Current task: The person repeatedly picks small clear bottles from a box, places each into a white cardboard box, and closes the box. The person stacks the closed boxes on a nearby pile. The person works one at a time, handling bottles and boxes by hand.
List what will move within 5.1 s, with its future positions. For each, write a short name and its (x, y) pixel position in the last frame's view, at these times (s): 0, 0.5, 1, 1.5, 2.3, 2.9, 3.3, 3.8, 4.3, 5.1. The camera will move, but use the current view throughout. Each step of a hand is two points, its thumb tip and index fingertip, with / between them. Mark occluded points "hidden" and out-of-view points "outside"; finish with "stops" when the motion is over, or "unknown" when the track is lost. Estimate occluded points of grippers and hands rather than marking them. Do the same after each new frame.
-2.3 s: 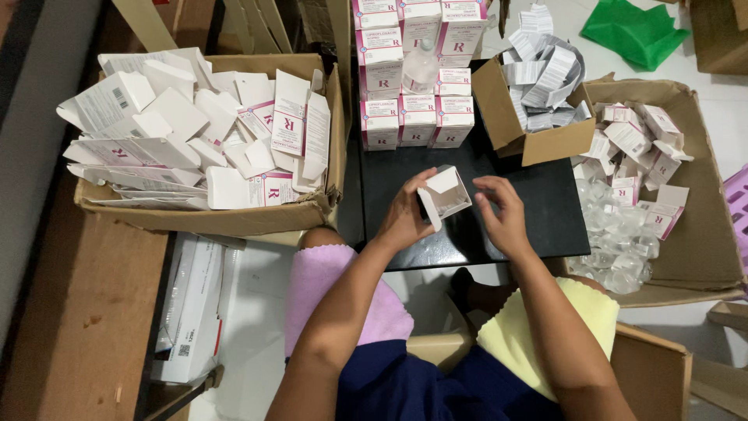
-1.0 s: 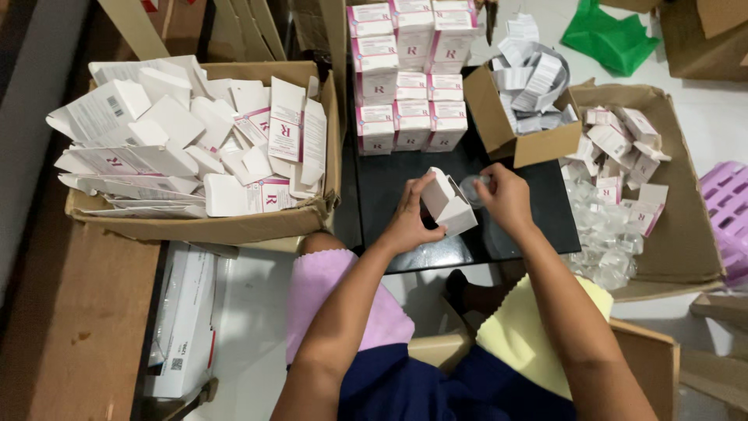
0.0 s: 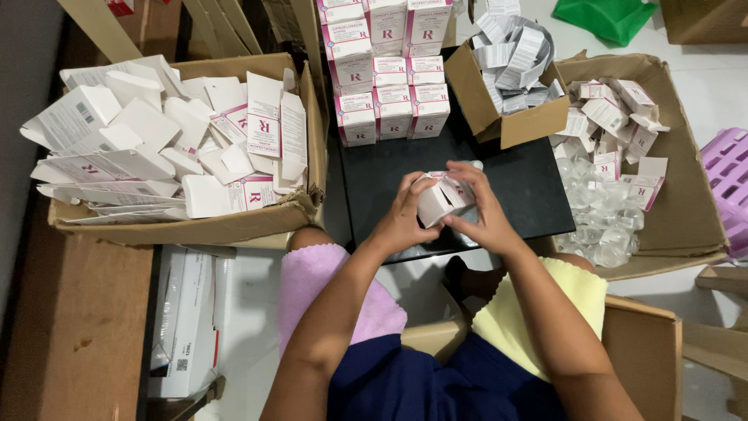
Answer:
white and pink carton: (443, 200) (447, 194) (426, 193) (429, 196) (420, 199) (435, 190) (435, 192) (430, 189) stops
small clear bottle: (467, 168) (467, 168) (467, 168) (467, 168) (467, 168) (471, 169) (473, 170) (475, 170) (430, 187) (419, 194)
left hand: (441, 227)/(434, 179) (448, 220)/(453, 179) (411, 180)/(406, 164) (421, 197)/(395, 162) (437, 217)/(411, 177) (429, 219)/(414, 193) (440, 224)/(412, 177) (441, 209)/(401, 171) stops
right hand: (447, 220)/(452, 177) (445, 218)/(453, 173) (439, 214)/(437, 177) (441, 191)/(440, 183) (438, 197)/(432, 176) (463, 207)/(447, 204) (474, 214)/(464, 216) (472, 168)/(482, 157) (447, 184)/(458, 173) (437, 185)/(436, 173)

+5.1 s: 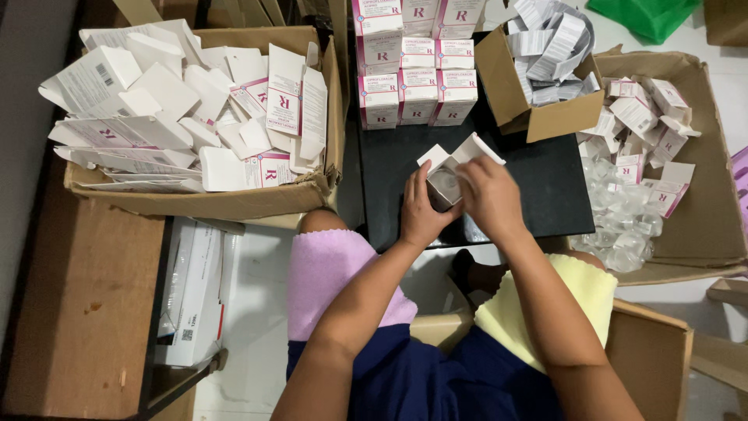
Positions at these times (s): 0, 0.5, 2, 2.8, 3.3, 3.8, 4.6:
white and pink carton: (448, 180) (451, 176) (445, 163) (430, 27) (424, 33) (427, 23) (418, 28)
left hand: (465, 203)/(427, 159) (454, 188)/(439, 166) (399, 158)/(437, 156) (386, 102)/(361, 83) (405, 97)/(365, 63) (408, 104)/(376, 71) (552, 164)/(556, 137)
right hand: (461, 179)/(462, 166) (477, 168)/(477, 160) (439, 198)/(467, 155) (425, 68)/outside (426, 73)/(458, 2) (428, 61)/(456, 5) (571, 152)/(579, 135)

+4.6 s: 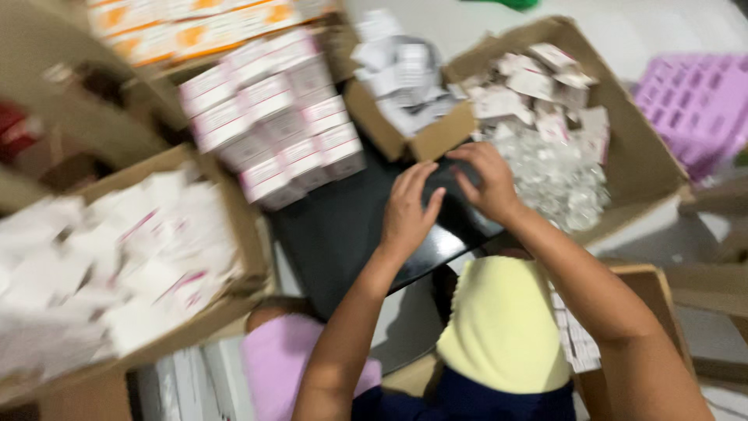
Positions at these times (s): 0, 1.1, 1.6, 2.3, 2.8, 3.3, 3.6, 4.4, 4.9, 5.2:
white and pink carton: hidden (511, 81) (489, 192) (356, 244) (352, 236) (345, 242) (345, 238) (358, 216) (337, 222) (337, 222)
left hand: (441, 190)/(433, 166) (497, 181)/(491, 159) (509, 222)/(440, 172) (379, 257)/(339, 228) (372, 242)/(332, 223) (377, 244)/(316, 227) (369, 240)/(316, 227) (380, 242)/(327, 218) (369, 257)/(319, 251) (465, 240)/(462, 224)
right hand: (456, 169)/(454, 155) (526, 107)/(528, 89) (524, 243)/(508, 209) (373, 239)/(361, 214) (372, 227)/(366, 212) (366, 251)/(354, 237) (361, 253)/(352, 238) (394, 207)/(382, 207) (431, 195)/(428, 180) (565, 162)/(559, 149)

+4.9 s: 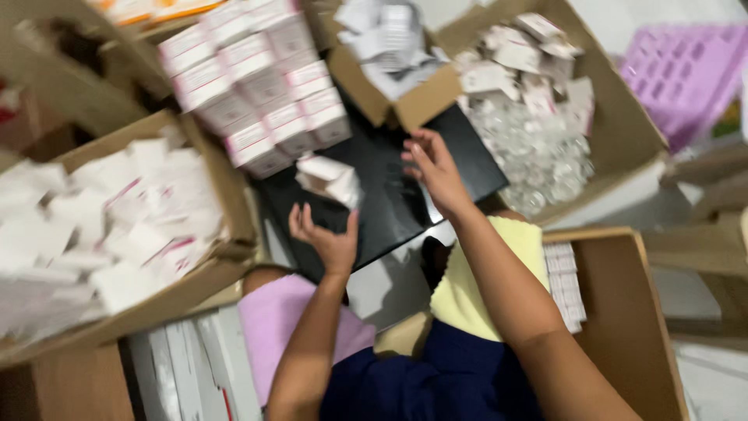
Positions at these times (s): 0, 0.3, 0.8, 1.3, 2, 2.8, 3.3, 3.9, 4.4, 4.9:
small clear bottle: hidden hidden hidden (540, 180) (368, 216) (353, 208) (353, 208) (353, 208) (368, 204) (377, 198)
folded paper leaflet: hidden hidden hidden hidden hidden hidden (378, 145) (357, 186) (378, 206) (380, 208)
left hand: (354, 212)/(303, 205) (448, 193)/(445, 176) (511, 179)/(510, 168) (510, 177)/(511, 164) (390, 220)/(362, 192) (379, 215)/(336, 192) (384, 223)/(318, 191) (376, 220)/(354, 196) (379, 220)/(356, 183) (382, 223)/(353, 195)
right hand: (415, 146)/(412, 134) (545, 107)/(540, 96) (510, 209)/(511, 207) (537, 171)/(546, 167) (394, 112)/(404, 98) (414, 66)/(449, 15) (404, 161)/(402, 142) (396, 197)/(383, 188) (398, 209)/(392, 189) (376, 219)/(397, 176)

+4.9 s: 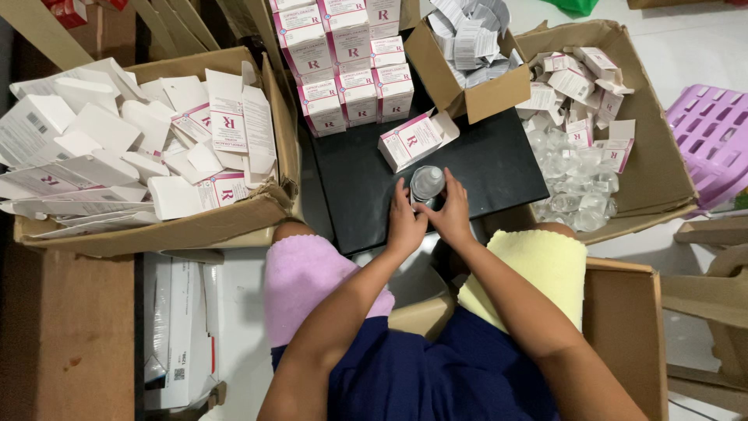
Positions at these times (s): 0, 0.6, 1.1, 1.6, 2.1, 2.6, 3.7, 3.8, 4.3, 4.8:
white and pink carton: (415, 140) (423, 141) (431, 136) (414, 176) (421, 196) (418, 197) (419, 191) (418, 189) (418, 187) (416, 183)
small clear bottle: (427, 185) (432, 185) (445, 182) (451, 156) (429, 193) (427, 196) (413, 193) (411, 191) stops
folded paper leaflet: (423, 196) (431, 195) (436, 193) (430, 163) (416, 199) (412, 201) hidden hidden hidden hidden
left hand: (421, 211)/(400, 179) (421, 161)/(414, 132) (423, 163)/(435, 128) (409, 206)/(414, 199) (415, 219)/(414, 189) (414, 220)/(413, 181) (421, 219)/(406, 183) (414, 220)/(402, 180) (416, 217)/(400, 180) (411, 218)/(406, 176)
right hand: (417, 206)/(447, 170) (421, 203)/(438, 174) (439, 196)/(457, 173) (442, 177)/(453, 154) (440, 212)/(434, 174) (438, 210)/(426, 174) (422, 214)/(420, 202) (415, 229)/(415, 212) (411, 239)/(411, 213) (410, 238)/(408, 208)

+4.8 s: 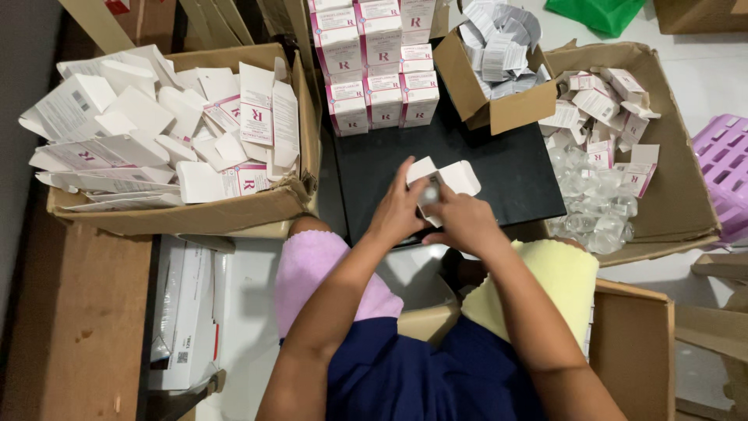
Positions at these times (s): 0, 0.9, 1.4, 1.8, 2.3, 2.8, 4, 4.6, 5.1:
white and pink carton: (436, 189) (433, 198) (447, 178) (457, 174) (454, 181) (455, 179) (461, 176) (430, 163) (426, 39)
left hand: (427, 224)/(425, 182) (440, 217)/(420, 178) (426, 211)/(403, 173) (426, 197)/(418, 173) (433, 190)/(432, 172) (434, 187)/(427, 176) (443, 187)/(430, 172) (403, 168)/(398, 153) (372, 95)/(344, 46)
right hand: (426, 244)/(425, 214) (429, 207)/(432, 191) (449, 187)/(467, 161) (482, 173)/(475, 160) (477, 168)/(449, 166) (481, 173)/(458, 161) (481, 170)/(453, 155) (424, 183)/(458, 150) (428, 67)/(446, 16)

